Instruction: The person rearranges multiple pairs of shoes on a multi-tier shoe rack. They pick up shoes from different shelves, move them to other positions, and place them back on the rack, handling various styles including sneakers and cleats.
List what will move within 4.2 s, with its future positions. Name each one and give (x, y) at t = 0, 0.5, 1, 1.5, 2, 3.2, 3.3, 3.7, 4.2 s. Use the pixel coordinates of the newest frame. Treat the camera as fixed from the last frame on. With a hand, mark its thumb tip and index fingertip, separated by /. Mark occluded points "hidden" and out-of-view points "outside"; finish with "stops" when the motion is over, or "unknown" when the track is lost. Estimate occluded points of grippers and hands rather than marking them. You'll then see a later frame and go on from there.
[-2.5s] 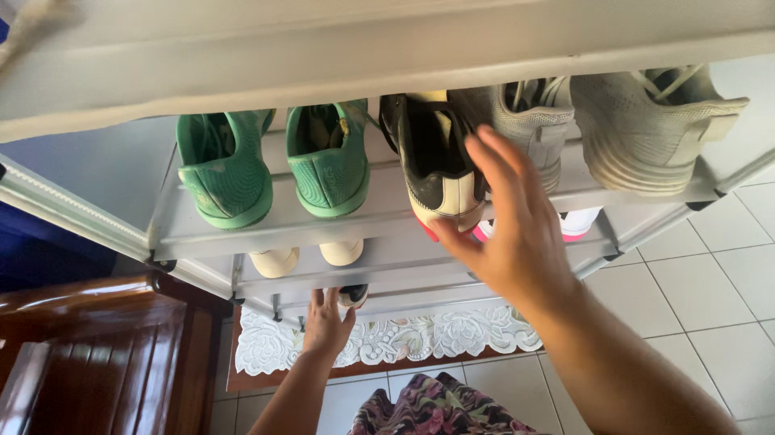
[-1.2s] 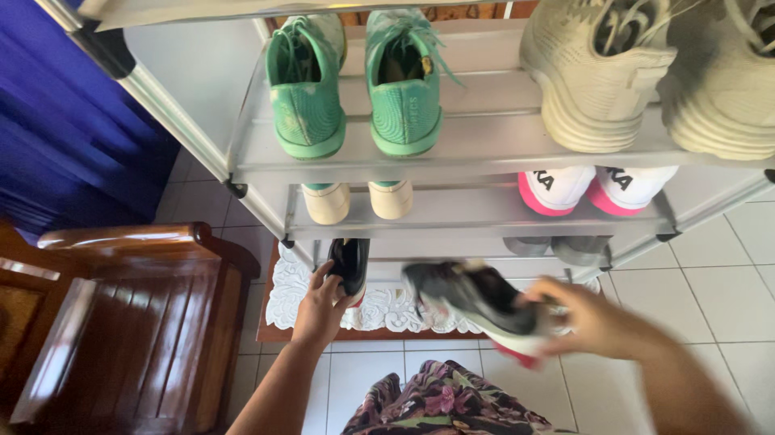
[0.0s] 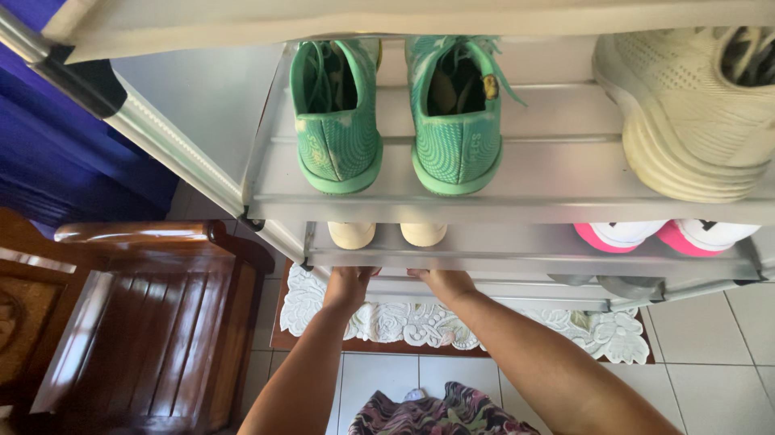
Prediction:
green sneaker: (337, 115) (337, 115) (337, 115) (337, 115) (337, 115) (337, 115) (319, 113) stops
green sneaker: (455, 115) (455, 115) (455, 115) (455, 115) (455, 115) (455, 115) (455, 115) (447, 124) (441, 126)
left hand: (372, 263)/(366, 258) (371, 264)/(364, 252) (374, 267)/(367, 257) (371, 310)/(353, 282) (382, 395)/(374, 384) (333, 150)/(266, 94) (341, 153)/(269, 90) (361, 167)/(280, 94) (368, 171)/(291, 112)
right hand: (410, 273)/(416, 261) (403, 270)/(407, 266) (408, 268)/(413, 256) (442, 310)/(448, 284) (532, 430)/(519, 415) (575, 238)/(587, 205) (525, 235)/(543, 182) (432, 203)/(479, 89) (422, 207)/(469, 100)

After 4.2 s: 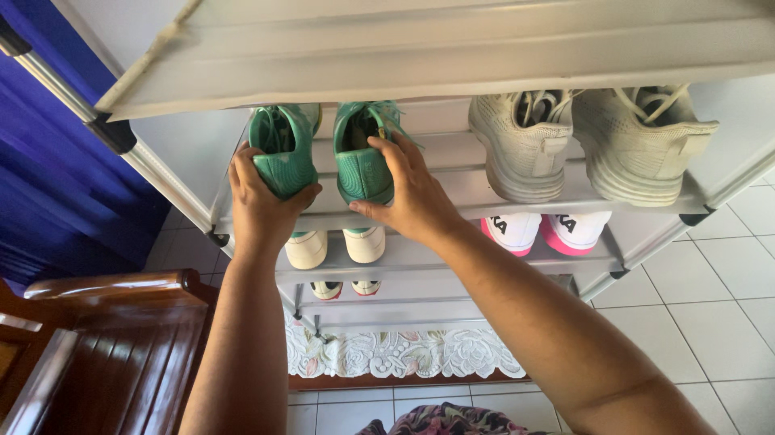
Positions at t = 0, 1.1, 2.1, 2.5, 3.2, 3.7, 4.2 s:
green sneaker: (282, 149) (216, 267) (257, 338) (335, 399) (419, 293) (424, 287) (428, 281)
green sneaker: (364, 155) (373, 142) (470, 241) (455, 234) (445, 240) stops
left hand: (318, 189)/(260, 152) (246, 342)/(162, 293) (199, 433)/(185, 346) (271, 391)/(292, 378) (429, 324)/(408, 293) (419, 252)/(419, 248) (410, 324)/(394, 290)
right hand: (354, 209)/(375, 136) (364, 190)/(393, 133) (471, 268)/(485, 229) (453, 255)/(477, 205) (526, 361)/(525, 346) (525, 374)/(520, 363) (497, 298)/(522, 268)

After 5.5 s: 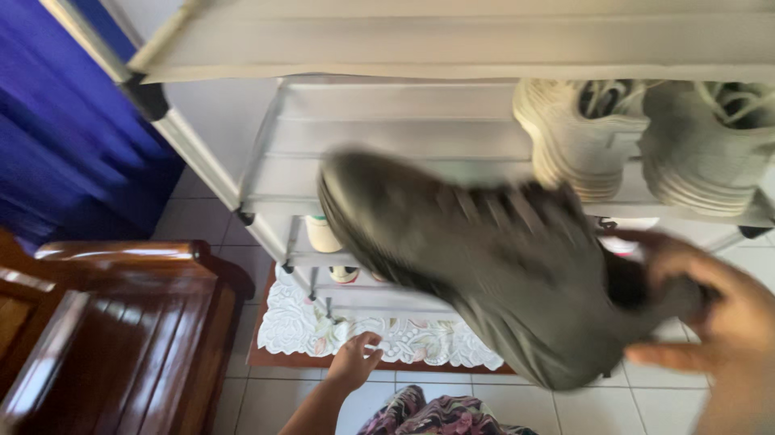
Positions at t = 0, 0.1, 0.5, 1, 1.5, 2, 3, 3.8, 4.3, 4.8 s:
black and white cleat with red sole: (344, 274) (344, 274) (344, 274) (344, 274) (338, 282) (334, 348) (462, 117) (456, 123) stops
dark gray sneaker: (496, 260) (456, 218) (359, 145) (365, 129) stops
light beige knit sneaker: (581, 133) (581, 133) (581, 133) (581, 133) (581, 133) (581, 133) (581, 133) (623, 162) (664, 289) (545, 340)
cream sneaker with green trim: (322, 233) (322, 233) (322, 233) (322, 233) (322, 233) (322, 233) (322, 233) (325, 229) (306, 346) (309, 371)
left hand: (380, 353)/(378, 342) (374, 356)/(369, 345) (350, 357)/(348, 347) (349, 305)/(338, 284) (349, 291)/(334, 279) (247, 409)/(250, 360) (491, 137)/(460, 109) (332, 225)/(302, 202) (267, 355)/(265, 322) (273, 401)/(279, 376)
right hand: (634, 351)/(643, 282) (584, 308)/(588, 236) (360, 167)/(387, 113) (386, 153)/(397, 94) (478, 291)/(476, 280) (499, 332)/(497, 322) (573, 168)/(665, 108) (635, 219)/(720, 175) (738, 379)/(767, 324) (589, 384)/(595, 339)

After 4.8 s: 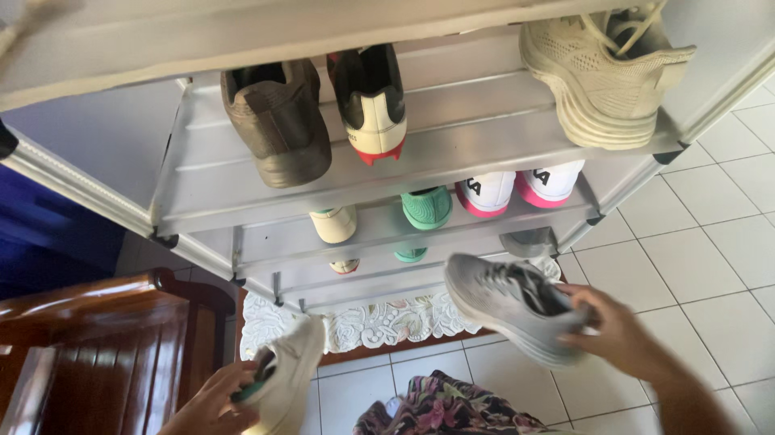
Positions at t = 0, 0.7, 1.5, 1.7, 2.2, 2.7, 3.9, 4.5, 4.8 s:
light beige knit sneaker: (515, 306) (478, 259) stops
cream sneaker with green trim: (285, 375) (303, 301) (308, 282) stops
white and pink Hoka sneaker: (484, 195) (484, 195) (481, 191) (490, 193) (608, 302) (540, 97) (501, 92) stops
left hand: (254, 410)/(259, 383) (306, 327)/(300, 313) (311, 286)/(295, 276) (316, 295)/(295, 273) (301, 295)/(293, 278) (308, 303)/(306, 292) (392, 298)/(423, 302) (499, 372)/(498, 319) (402, 286)/(393, 242)
right hand: (559, 341)/(561, 297) (478, 253)/(494, 234) (473, 204)/(514, 162) (477, 207)/(516, 167) (638, 313)/(667, 257) (566, 147)/(643, 72) (424, 357)/(410, 317) (485, 285)/(426, 288) (527, 325)/(464, 309)

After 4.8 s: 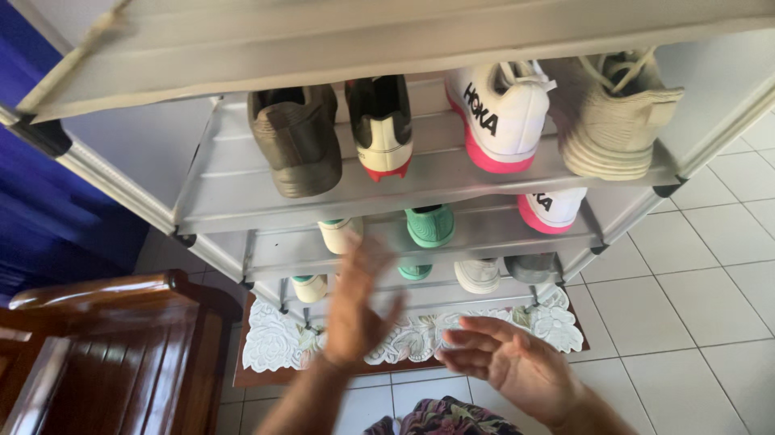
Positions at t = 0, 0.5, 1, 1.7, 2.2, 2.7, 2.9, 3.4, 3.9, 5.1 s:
black and white cleat with red sole: (380, 126) (380, 126) (380, 126) (380, 126) (380, 126) (380, 126) (380, 126) (386, 126) (417, 201) (204, 281)
dark gray sneaker: (297, 139) (295, 137) (252, 157) (244, 168) (283, 132) (292, 135) (292, 135) (292, 135) (292, 135) (342, 130)
left hand: (403, 292)/(395, 249) (325, 157)/(251, 102) (236, 189)/(191, 138) (257, 228)/(201, 175) (303, 153)/(240, 97) (310, 176)/(241, 129) (299, 251)/(286, 229) (329, 291)/(329, 281) (391, 322)/(356, 254) (165, 334)/(125, 305)
right hand: (520, 332)/(460, 315) (490, 342)/(460, 338) (491, 342)/(468, 341) (480, 336)/(460, 334) (485, 280)/(468, 281) (462, 267)/(453, 257) (459, 225)/(450, 207) (379, 164)/(408, 107) (405, 282)/(454, 211) (342, 121)/(349, 76)

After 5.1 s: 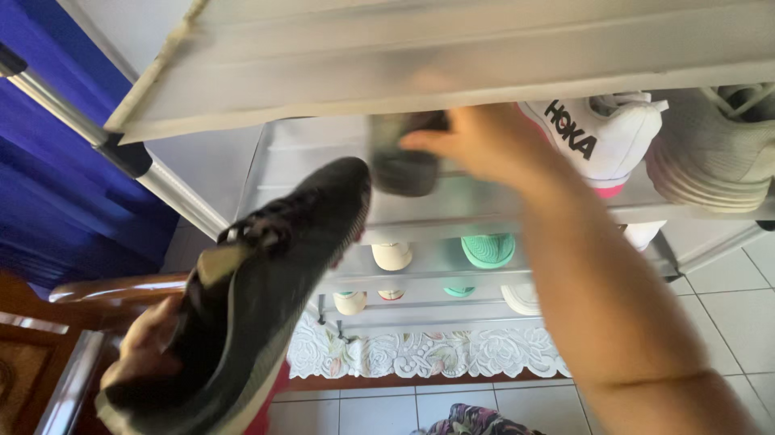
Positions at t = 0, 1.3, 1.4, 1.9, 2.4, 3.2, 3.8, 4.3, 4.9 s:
black and white cleat with red sole: (391, 295) (391, 295) (391, 295) (391, 295) (391, 295) (391, 295) (403, 303) (407, 387) (351, 385)
black and white cleat with red sole: (248, 302) (301, 160) (300, 161) (296, 160) (292, 165) stops
dark gray sneaker: (406, 151) (500, 151) stops
left hand: (216, 367)/(176, 334) (330, 206)/(277, 158) (329, 203)/(274, 158) (326, 208)/(241, 151) (312, 308)/(272, 281) (401, 308)/(378, 277) (399, 306)/(390, 289) (375, 404)/(373, 373) outside/(247, 416)
right hand: (409, 143)/(419, 94) (520, 171)/(524, 100) (521, 172)/(524, 101) (625, 226)/(613, 185) (685, 328)/(674, 318) (607, 349)/(601, 331) (573, 379)/(561, 356) (541, 382)/(526, 359) (542, 389)/(525, 365)

